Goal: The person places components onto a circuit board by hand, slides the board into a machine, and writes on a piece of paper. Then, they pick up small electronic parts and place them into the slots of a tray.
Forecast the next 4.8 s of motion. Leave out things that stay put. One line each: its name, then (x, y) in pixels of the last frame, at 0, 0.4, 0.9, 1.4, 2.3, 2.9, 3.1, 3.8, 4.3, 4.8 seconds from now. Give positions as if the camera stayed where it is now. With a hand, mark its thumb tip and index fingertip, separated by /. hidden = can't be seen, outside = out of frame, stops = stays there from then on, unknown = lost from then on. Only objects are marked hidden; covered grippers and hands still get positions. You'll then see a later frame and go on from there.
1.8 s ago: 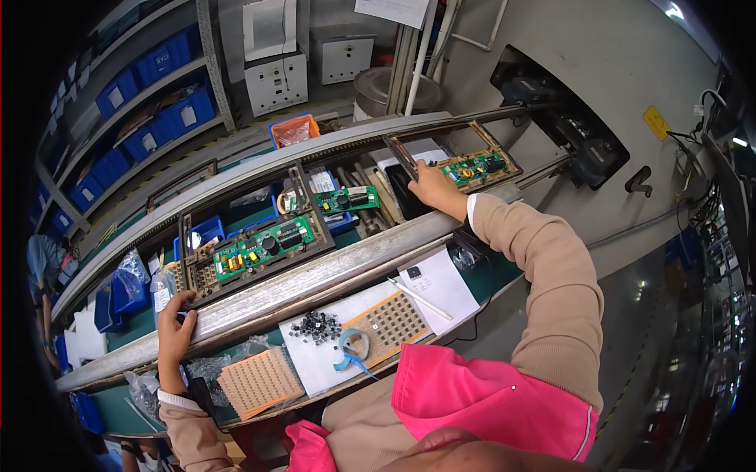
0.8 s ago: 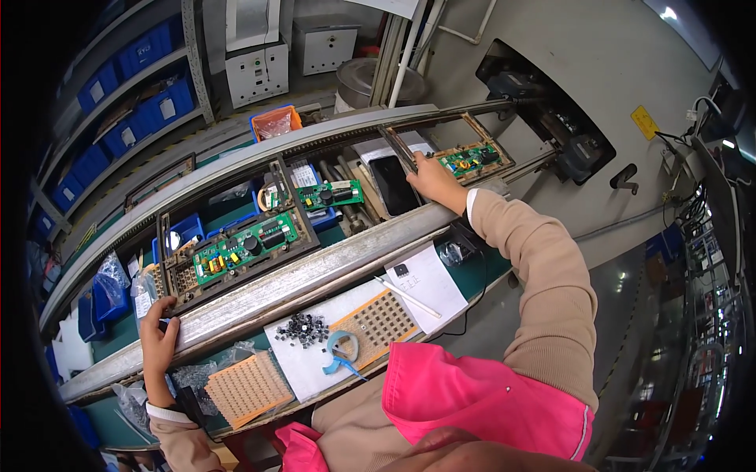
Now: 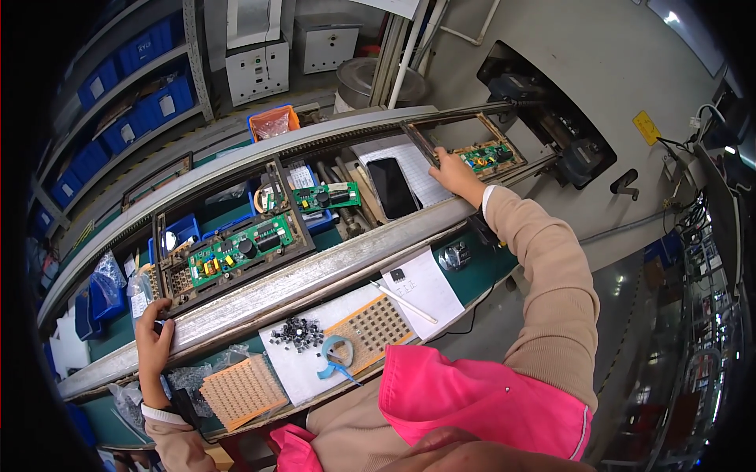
carrier frame with small green circuit board: (470, 151) (489, 147) (503, 142) (512, 137) (533, 138) stops
dark carrier frame with long green circuit board: (233, 242) (230, 243) (228, 245) (227, 245) (406, 170) (417, 168) (417, 168) (417, 168) (413, 169) (430, 163)
left hand: (169, 325)/(166, 304) (165, 330)/(162, 308) (163, 334)/(160, 312) (158, 325)/(156, 306) (346, 231)/(347, 208) (336, 331)/(342, 303) (296, 441)/(293, 412) (233, 399)/(228, 389) stops
right hand: (431, 170)/(439, 154) (455, 166)/(461, 148) (473, 160)/(477, 143) (486, 159)/(490, 137) (505, 211)/(507, 207) (466, 264)/(464, 264) (440, 275)/(439, 277) (401, 272)/(402, 265) (357, 206)/(370, 187) (384, 193)/(396, 175)

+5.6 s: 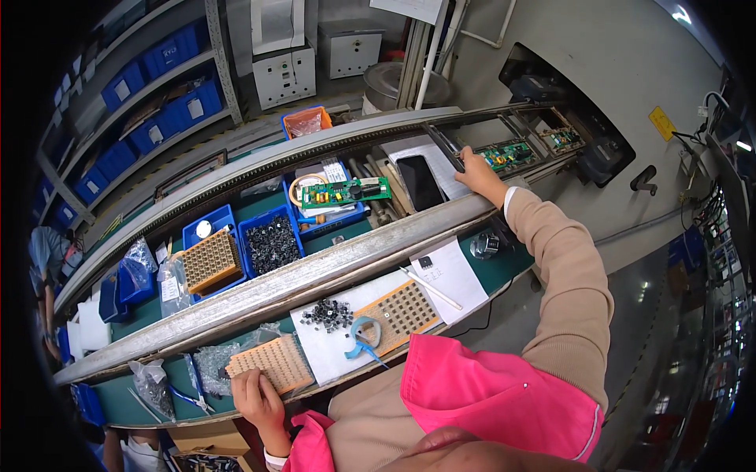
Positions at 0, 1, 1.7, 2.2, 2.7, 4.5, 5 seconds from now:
dark carrier frame with long green circuit board: (487, 149) (502, 148) (504, 147) (515, 147) (516, 144) stops
right hand: (456, 175)/(465, 158) (471, 168)/(481, 158) (475, 165)/(486, 156) (485, 162)/(495, 152) (489, 162)/(499, 152) (495, 161)/(504, 154) (495, 161)/(504, 155)

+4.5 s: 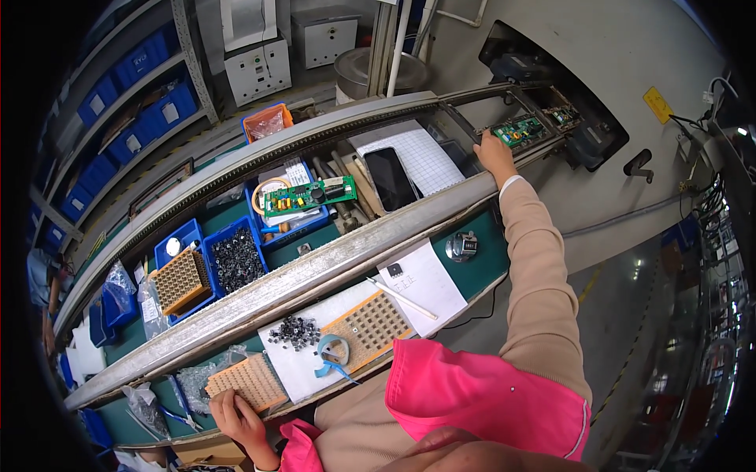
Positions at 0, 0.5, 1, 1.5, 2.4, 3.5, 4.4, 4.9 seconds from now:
small black electronic component: hidden hidden hidden hidden hidden hidden (320, 321) (330, 307)
right hand: (476, 146)/(486, 139) (476, 146)/(486, 140) (476, 145)/(487, 139) (488, 144)/(493, 132) (491, 122)/(501, 115) (420, 334)/(422, 336) (324, 323)/(324, 319) (335, 311)/(330, 307)

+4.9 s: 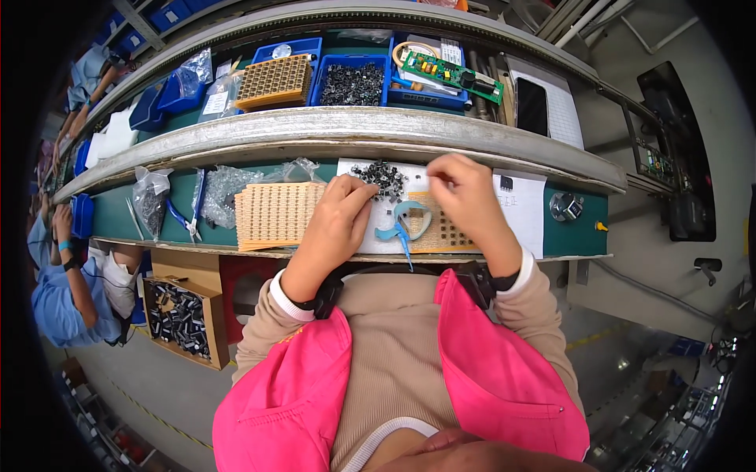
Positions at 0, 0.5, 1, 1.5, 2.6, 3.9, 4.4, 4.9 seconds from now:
small black electronic component: (430, 176) (451, 243) (449, 245) (449, 245) hidden hidden hidden hidden
left hand: (367, 205)/(374, 190) (375, 204)/(381, 193) (377, 207)/(382, 195) (375, 208)/(382, 195) (424, 245)/(431, 238) (384, 233)/(389, 224) (386, 233)/(390, 225) unknown
right hand: (432, 182)/(429, 177) (457, 244)/(455, 238) (452, 246)/(454, 243) (452, 247)/(455, 245) (461, 238)/(460, 234) (453, 247)/(450, 239) (446, 246)/(444, 239) (444, 248)/(443, 243)

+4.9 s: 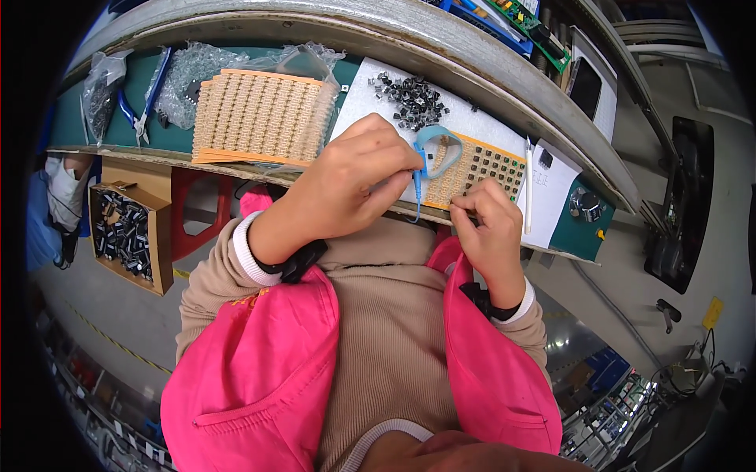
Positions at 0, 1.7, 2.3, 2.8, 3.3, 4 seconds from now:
right hand: (456, 205)/(457, 200) (468, 197)/(466, 189) (466, 192)/(467, 187) stops

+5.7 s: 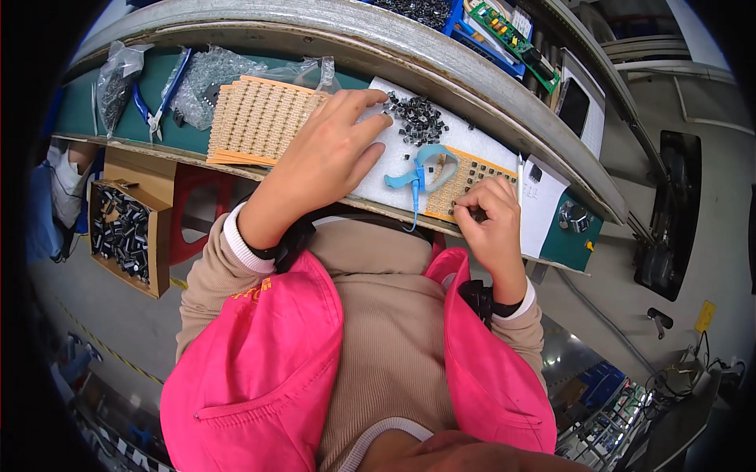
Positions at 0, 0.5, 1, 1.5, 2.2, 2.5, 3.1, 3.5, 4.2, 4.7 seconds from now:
blue anti-static wrist strap: (428, 169) (428, 169) (428, 169) (428, 169) (428, 169) (428, 169) (428, 169) (435, 177) (236, 89) (239, 95)
small black electronic component: hidden hidden hidden hidden (408, 155) (404, 156) (478, 200) (466, 198) (455, 196) hidden
right hand: (462, 206)/(467, 207) (464, 207)/(467, 206) (462, 206)/(465, 204) (457, 205)/(462, 202) (404, 161)/(411, 152) (407, 161)/(411, 152) (480, 202)/(480, 198) (476, 203)/(472, 197) (461, 199)/(462, 190) (462, 197)/(464, 193)

